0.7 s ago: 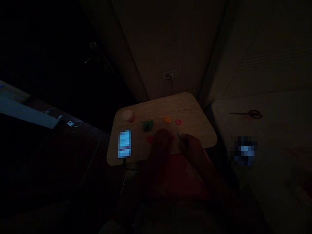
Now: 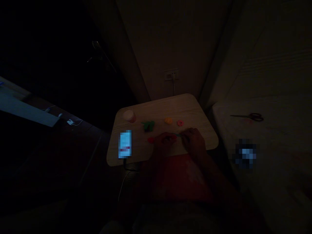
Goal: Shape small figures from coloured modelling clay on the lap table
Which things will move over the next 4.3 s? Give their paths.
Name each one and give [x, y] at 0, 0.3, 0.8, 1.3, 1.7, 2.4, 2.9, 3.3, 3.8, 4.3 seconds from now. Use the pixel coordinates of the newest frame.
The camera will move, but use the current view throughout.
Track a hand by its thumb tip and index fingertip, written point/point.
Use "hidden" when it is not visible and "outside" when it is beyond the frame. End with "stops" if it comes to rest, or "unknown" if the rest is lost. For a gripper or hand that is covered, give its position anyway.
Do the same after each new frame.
left hand: [176, 138]/[174, 138] [174, 136]/[172, 137] [170, 133]/[171, 137] [171, 136]/[174, 136] [173, 137]/[175, 136] [172, 137]/[176, 135] [175, 137]/[173, 137] [176, 137]/[174, 136] [174, 138]/[173, 136] [172, 138]/[172, 133]
right hand: [183, 136]/[180, 134] [181, 137]/[178, 136] [173, 135]/[174, 136] [175, 134]/[176, 136] [177, 134]/[177, 136] [176, 134]/[176, 137] [174, 136]/[174, 137] [174, 137]/[176, 136] [175, 136]/[176, 136] [175, 133]/[175, 134]

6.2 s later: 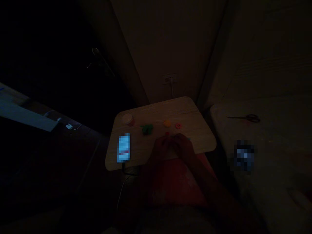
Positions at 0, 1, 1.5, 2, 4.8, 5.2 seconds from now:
right hand: [171, 141]/[169, 142] [173, 138]/[173, 140] [174, 137]/[172, 136] [173, 137]/[172, 137] unknown

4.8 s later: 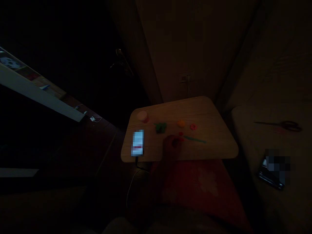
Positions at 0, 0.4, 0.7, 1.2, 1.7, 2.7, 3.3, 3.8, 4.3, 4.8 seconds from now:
lump of red modelling clay: [175, 143] [175, 143] [182, 142] [180, 141] [180, 140] hidden [166, 141] [171, 141] [176, 141] [181, 141]
left hand: [180, 141]/[181, 140] [181, 140]/[182, 139] [181, 140]/[182, 138] [179, 139]/[181, 137] [182, 139]/[181, 138] [172, 139]/[174, 139] [187, 141]/[188, 136] [186, 142]/[186, 138] [170, 139]/[172, 138] [184, 142]/[184, 142]

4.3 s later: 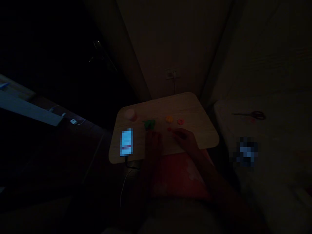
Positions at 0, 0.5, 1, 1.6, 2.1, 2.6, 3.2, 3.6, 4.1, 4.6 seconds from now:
lump of red modelling clay: [165, 137] [170, 137] [169, 137] [169, 137] [170, 137] [174, 134] [179, 131] [176, 133] [172, 136] [171, 135]
left hand: [159, 136]/[161, 135] [173, 137]/[172, 137] [171, 137]/[168, 135] [171, 138]/[168, 132] [172, 137]/[171, 138] [158, 129]/[160, 132] [163, 137]/[168, 135] [162, 137]/[165, 138] [173, 139]/[175, 134] [173, 139]/[174, 139]
right hand: [172, 136]/[172, 133] [175, 133]/[169, 132] [170, 137]/[168, 135] [172, 137]/[169, 139] [172, 136]/[170, 139] unknown

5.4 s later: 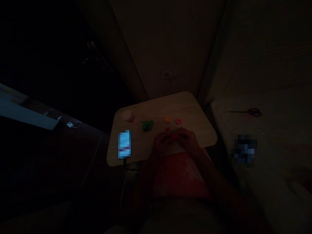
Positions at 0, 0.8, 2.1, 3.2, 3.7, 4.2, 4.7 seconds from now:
lump of red modelling clay: [172, 137] [171, 137] [169, 138] [166, 138] [169, 136] [171, 138] [174, 136]
left hand: [174, 138]/[174, 137] [171, 136]/[173, 140] [174, 140]/[175, 132] [164, 137]/[166, 138] [168, 138]/[170, 139] [175, 144]/[170, 135] [174, 135]/[174, 137]
right hand: [173, 136]/[173, 136] [171, 139]/[171, 138] [170, 140]/[170, 140] [168, 140]/[167, 131] [169, 139]/[167, 135] [170, 138]/[168, 140] [174, 136]/[174, 138]

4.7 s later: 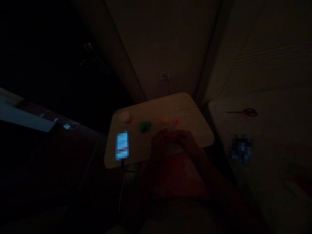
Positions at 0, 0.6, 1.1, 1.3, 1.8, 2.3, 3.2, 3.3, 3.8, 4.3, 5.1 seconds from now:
lump of red modelling clay: [172, 137] [171, 138] [177, 132] [177, 132] [172, 133] [170, 136] stops
left hand: [172, 136]/[172, 138] [167, 135]/[170, 136] [160, 137]/[160, 140] [157, 139]/[159, 140] [167, 139]/[168, 131] [171, 138]/[171, 134] [172, 137]/[171, 139] [173, 138]/[172, 138] [170, 136]/[171, 139] [165, 135]/[168, 139] [170, 137]/[172, 137]
right hand: [171, 137]/[172, 139] [173, 137]/[172, 139] [180, 130]/[179, 134] [178, 132]/[177, 131] [171, 136]/[173, 136] [170, 137]/[172, 138] [172, 136]/[171, 136] [171, 137]/[171, 137] [168, 142]/[166, 135] [166, 143]/[166, 134] [169, 140]/[168, 136]

